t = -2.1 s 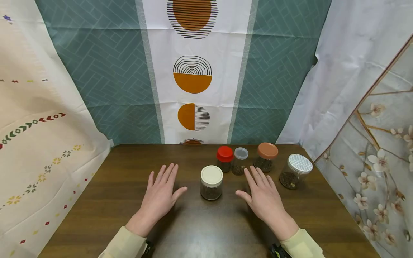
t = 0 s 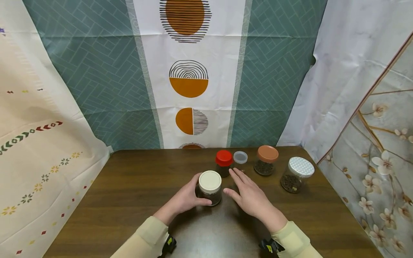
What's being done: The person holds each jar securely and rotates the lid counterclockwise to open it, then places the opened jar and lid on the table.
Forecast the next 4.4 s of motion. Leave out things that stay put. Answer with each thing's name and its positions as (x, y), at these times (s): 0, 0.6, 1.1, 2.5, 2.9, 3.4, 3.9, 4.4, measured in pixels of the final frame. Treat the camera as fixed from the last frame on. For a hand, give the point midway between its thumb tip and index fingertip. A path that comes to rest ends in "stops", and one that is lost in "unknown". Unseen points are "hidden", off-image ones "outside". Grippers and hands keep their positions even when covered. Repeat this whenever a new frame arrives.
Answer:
clear jar with dark contents: (210, 196) (209, 196) (201, 198) (207, 201) stops
cream jar lid: (210, 181) (209, 182) (204, 184) (218, 197) (216, 194) stops
left hand: (206, 188) (207, 190) (200, 193) (206, 200) stops
right hand: (225, 180) (226, 180) (228, 182) (219, 185) (212, 189) stops

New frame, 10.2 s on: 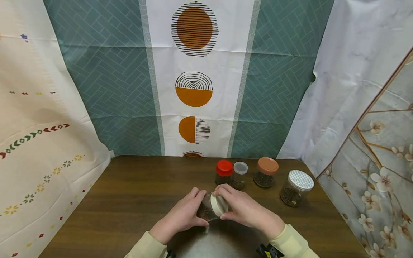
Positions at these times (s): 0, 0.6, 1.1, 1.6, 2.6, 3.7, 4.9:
right hand: (215, 208) (216, 209) (212, 196) (211, 198) (213, 203) stops

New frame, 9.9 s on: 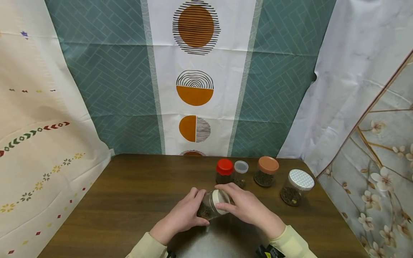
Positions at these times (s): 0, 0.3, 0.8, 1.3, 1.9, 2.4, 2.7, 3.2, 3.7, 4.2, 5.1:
clear jar with dark contents: (206, 206) (207, 206) (207, 205) (207, 206) (207, 206) (207, 206) (207, 205) (207, 204) (203, 203) (198, 203) (193, 202)
cream jar lid: (220, 200) (220, 200) (220, 201) (220, 203) (220, 204) (222, 204) (224, 203) (229, 203) (229, 204) stops
left hand: (207, 209) (207, 209) (206, 209) (207, 209) (206, 210) (206, 209) (206, 208) (205, 207) (201, 205) (196, 203) (191, 203)
right hand: (213, 197) (213, 198) (213, 200) (213, 204) (214, 205) (217, 205) (218, 204) (222, 202) (222, 204) stops

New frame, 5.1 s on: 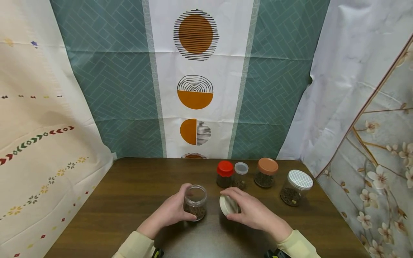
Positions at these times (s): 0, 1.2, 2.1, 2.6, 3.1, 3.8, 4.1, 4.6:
clear jar with dark contents: (195, 204) (184, 195) (173, 189) (169, 187) (164, 184) (156, 180) stops
cream jar lid: (228, 206) (213, 199) (206, 193) (198, 193) (191, 188) (187, 184) (185, 184) (182, 184)
left hand: (193, 204) (180, 196) (170, 191) (166, 188) (160, 187) (153, 182) stops
right hand: (221, 206) (208, 199) (200, 194) (193, 193) (185, 189) (181, 185) stops

